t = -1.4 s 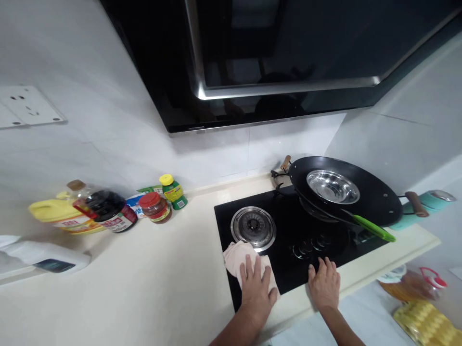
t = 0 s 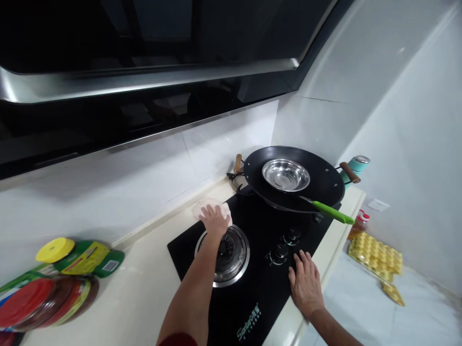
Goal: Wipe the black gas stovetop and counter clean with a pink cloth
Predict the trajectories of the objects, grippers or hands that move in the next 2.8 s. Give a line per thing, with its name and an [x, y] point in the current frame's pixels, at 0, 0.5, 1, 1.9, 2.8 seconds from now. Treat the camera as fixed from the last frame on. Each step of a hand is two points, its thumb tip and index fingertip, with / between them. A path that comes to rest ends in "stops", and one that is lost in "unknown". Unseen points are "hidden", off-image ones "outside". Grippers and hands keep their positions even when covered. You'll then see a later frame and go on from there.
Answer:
pink cloth: [212, 211] [221, 209] [241, 215] [257, 261] [208, 292]
left hand: [226, 216]/[217, 207] [236, 218]/[229, 208] [258, 231]/[253, 218] [279, 277]/[268, 259] [205, 311]/[207, 281]

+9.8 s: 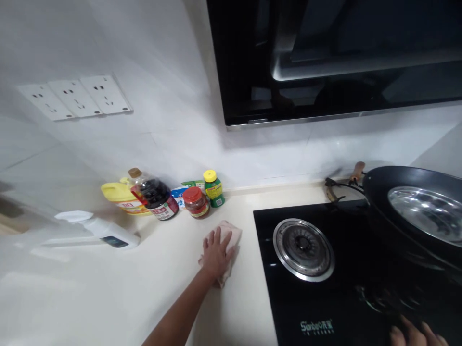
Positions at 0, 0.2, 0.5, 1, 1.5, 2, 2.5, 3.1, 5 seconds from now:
pink cloth: [224, 248] [234, 222] [246, 220] [271, 312] [264, 323] [263, 309] outside [222, 326] [186, 250]
left hand: [232, 247]/[231, 234] [242, 221]/[239, 211] [258, 218]/[252, 206] [280, 329]/[287, 306] [269, 323]/[263, 293] [272, 309]/[263, 282] outside/[184, 333] [229, 318]/[220, 295] [193, 246]/[183, 237]

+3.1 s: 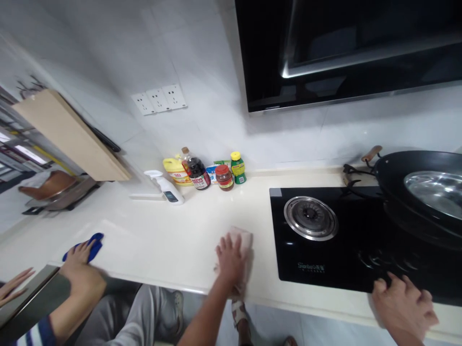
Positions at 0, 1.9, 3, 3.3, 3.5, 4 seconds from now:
pink cloth: [237, 255] [214, 208] [275, 236] [283, 262] [285, 254] [287, 252]
left hand: [242, 251]/[237, 238] [219, 206]/[212, 200] [282, 243]/[284, 229] [288, 278]/[295, 259] [294, 261]/[299, 245] [261, 240]/[263, 229]

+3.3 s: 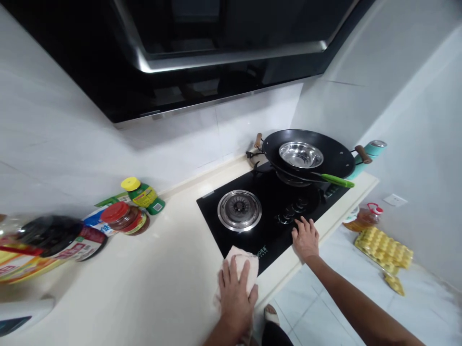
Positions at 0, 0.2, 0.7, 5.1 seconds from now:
pink cloth: [240, 276] [239, 265] [239, 262] [245, 187]
left hand: [250, 287]/[247, 263] [248, 266]/[245, 247] [211, 270]/[208, 255] unknown
right hand: [296, 228]/[296, 220] [285, 234]/[283, 228] [242, 263]/[239, 250] [240, 183]/[235, 179]

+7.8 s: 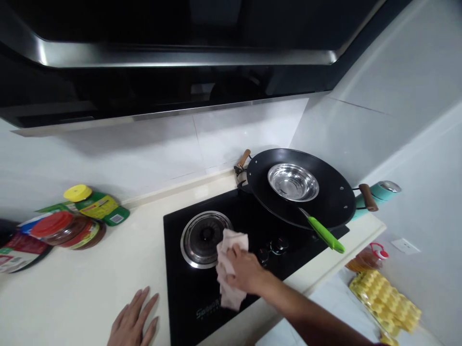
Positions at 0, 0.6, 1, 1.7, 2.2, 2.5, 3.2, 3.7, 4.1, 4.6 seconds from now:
pink cloth: [231, 267] [248, 217] [256, 240] [274, 294] [259, 242] [261, 246] [237, 284] [251, 229] [257, 228] [242, 223]
right hand: [227, 277]/[224, 255] [254, 221]/[248, 216] unknown

